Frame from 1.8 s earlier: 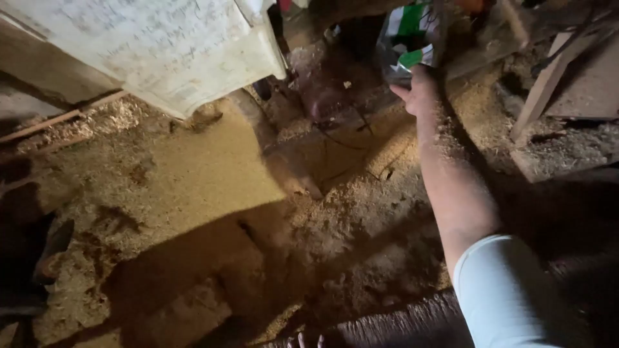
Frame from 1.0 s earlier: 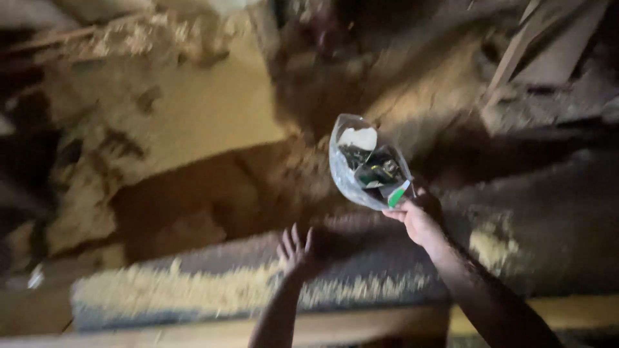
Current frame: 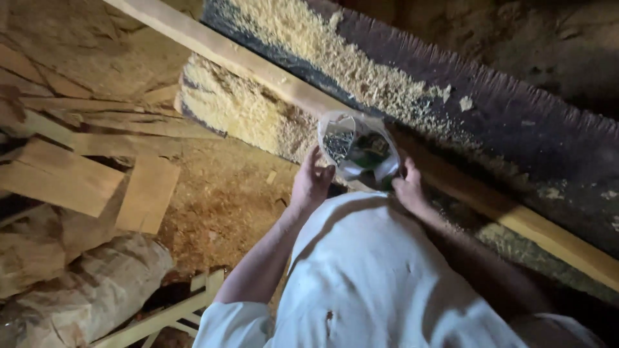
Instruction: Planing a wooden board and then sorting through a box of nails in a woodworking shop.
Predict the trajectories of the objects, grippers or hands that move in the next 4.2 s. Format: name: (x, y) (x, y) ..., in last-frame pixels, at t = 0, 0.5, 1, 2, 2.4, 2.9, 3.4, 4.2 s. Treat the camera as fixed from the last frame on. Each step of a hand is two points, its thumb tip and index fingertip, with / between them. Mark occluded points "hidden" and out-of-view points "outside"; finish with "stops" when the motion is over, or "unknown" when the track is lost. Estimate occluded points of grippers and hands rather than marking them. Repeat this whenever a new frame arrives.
clear plastic bag of nails with green packet: (357, 150) (349, 149) (351, 157) (352, 143) (357, 144) (350, 143) (348, 151) (340, 152)
left hand: (336, 170)/(317, 145) (357, 146)/(363, 129) (353, 131)/(353, 117) (356, 157)/(354, 161) (347, 147)/(348, 142) (328, 174)/(322, 163) (345, 211)/(348, 199) (358, 209)/(362, 193)
right hand: (394, 178)/(399, 156) (368, 178)/(361, 156) (373, 166)/(378, 160) (376, 184)/(387, 166) (391, 163)/(393, 163) (377, 176)/(380, 165) (365, 165)/(381, 159) (353, 169)/(363, 169)

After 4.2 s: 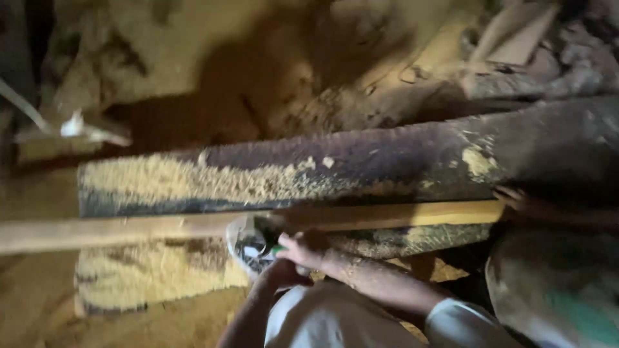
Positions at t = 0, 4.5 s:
clear plastic bag of nails with green packet: (257, 244) (291, 160)
left hand: (306, 282)/(304, 266) (369, 176)/(367, 160)
right hand: (276, 251)/(284, 245) (425, 72)/(420, 59)

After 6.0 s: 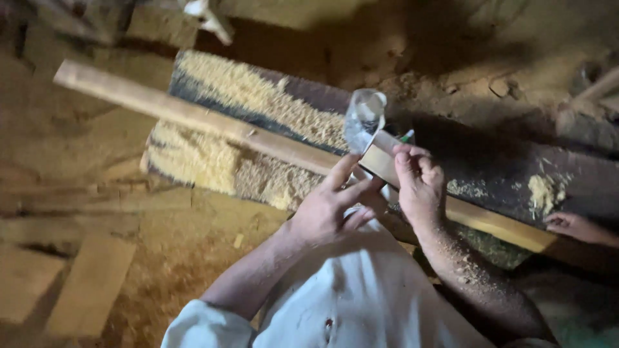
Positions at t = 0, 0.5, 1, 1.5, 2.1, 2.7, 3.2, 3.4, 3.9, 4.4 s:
pink and white cardboard nail box: (383, 164) (332, 179) (287, 170) (287, 189) (308, 177) (397, 164) (335, 187) (272, 220) (116, 326) (14, 335)
left hand: (371, 212)/(377, 180) (298, 180)/(296, 169) (249, 177)/(243, 168) (272, 193)/(274, 190) (303, 201)/(299, 184) (389, 167)/(385, 145) (302, 198)/(289, 181) (243, 236)/(239, 222) outside/(69, 333) outside
right hand: (400, 154)/(397, 153) (344, 141)/(353, 150) (301, 128)/(303, 135) (331, 183)/(333, 184) (383, 181)/(385, 178) (402, 168)/(415, 155) (332, 174)/(336, 168) (287, 201)/(293, 171) (136, 319)/(114, 284) outside

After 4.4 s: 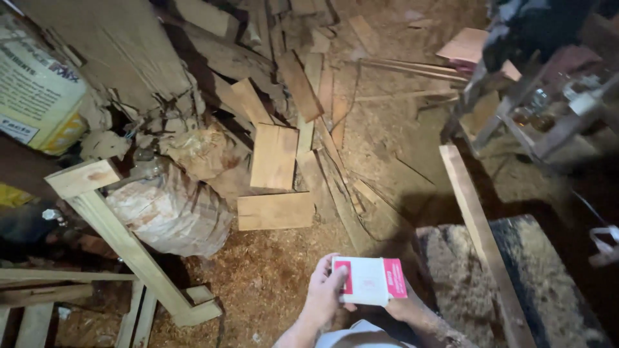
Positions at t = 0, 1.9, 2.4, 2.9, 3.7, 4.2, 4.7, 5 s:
pink and white cardboard nail box: (368, 280) (400, 246) outside outside outside outside outside outside
right hand: (347, 317)/(346, 285) (388, 276)/(427, 244) outside outside outside outside outside outside

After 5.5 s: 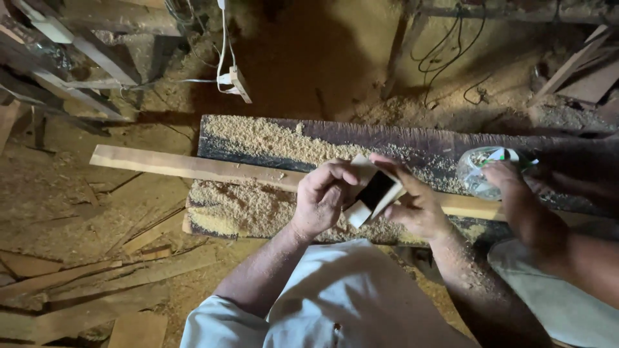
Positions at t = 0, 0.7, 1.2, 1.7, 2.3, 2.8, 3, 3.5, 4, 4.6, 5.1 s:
pink and white cardboard nail box: (372, 191) (349, 184) (334, 199) (362, 196) (376, 204) (406, 227) (402, 223) (400, 228) (396, 231) (333, 219) (327, 213)
left hand: (342, 178)/(353, 183) (323, 187)/(327, 181) (333, 198)/(342, 192) (320, 194)/(324, 190) (252, 184)/(287, 168) (242, 162)/(292, 136) (319, 165)/(329, 163) (353, 211)/(354, 205) (338, 239)/(338, 230) (301, 199)/(312, 208) (298, 193)/(321, 200)
right hand: (369, 220)/(370, 169) (345, 209)/(356, 176) (339, 212)/(346, 192) (365, 218)/(378, 183) (371, 224)/(384, 199) (409, 238)/(418, 229) (403, 238)/(418, 224) (397, 239)/(419, 216) (396, 231)/(413, 214) (341, 234)/(336, 205) (333, 228)/(333, 201)

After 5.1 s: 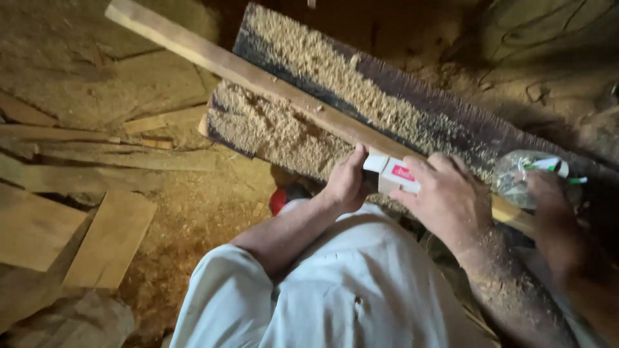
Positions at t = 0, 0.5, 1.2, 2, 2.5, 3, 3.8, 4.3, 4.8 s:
pink and white cardboard nail box: (395, 174) (406, 177) (428, 177) (408, 202) (412, 230) (362, 220) (175, 203) (127, 250) (70, 318)
small bunch of nails: hidden (358, 163) (341, 163) hidden hidden hidden hidden hidden hidden
left hand: (363, 140)/(382, 155) (322, 138)/(358, 141) (306, 139)/(339, 139) (377, 208)/(381, 201) (394, 251)/(384, 221) (350, 242)/(327, 228) (178, 230)/(157, 218) (137, 269)/(115, 276) outside/(82, 334)
right hand: (395, 192)/(406, 163) (415, 195)/(432, 167) (423, 197)/(434, 182) (389, 221)/(397, 211) (459, 220)/(439, 215) (354, 219)/(361, 210) (212, 164)/(197, 165) (147, 202)/(143, 212) (51, 245)/(42, 275)

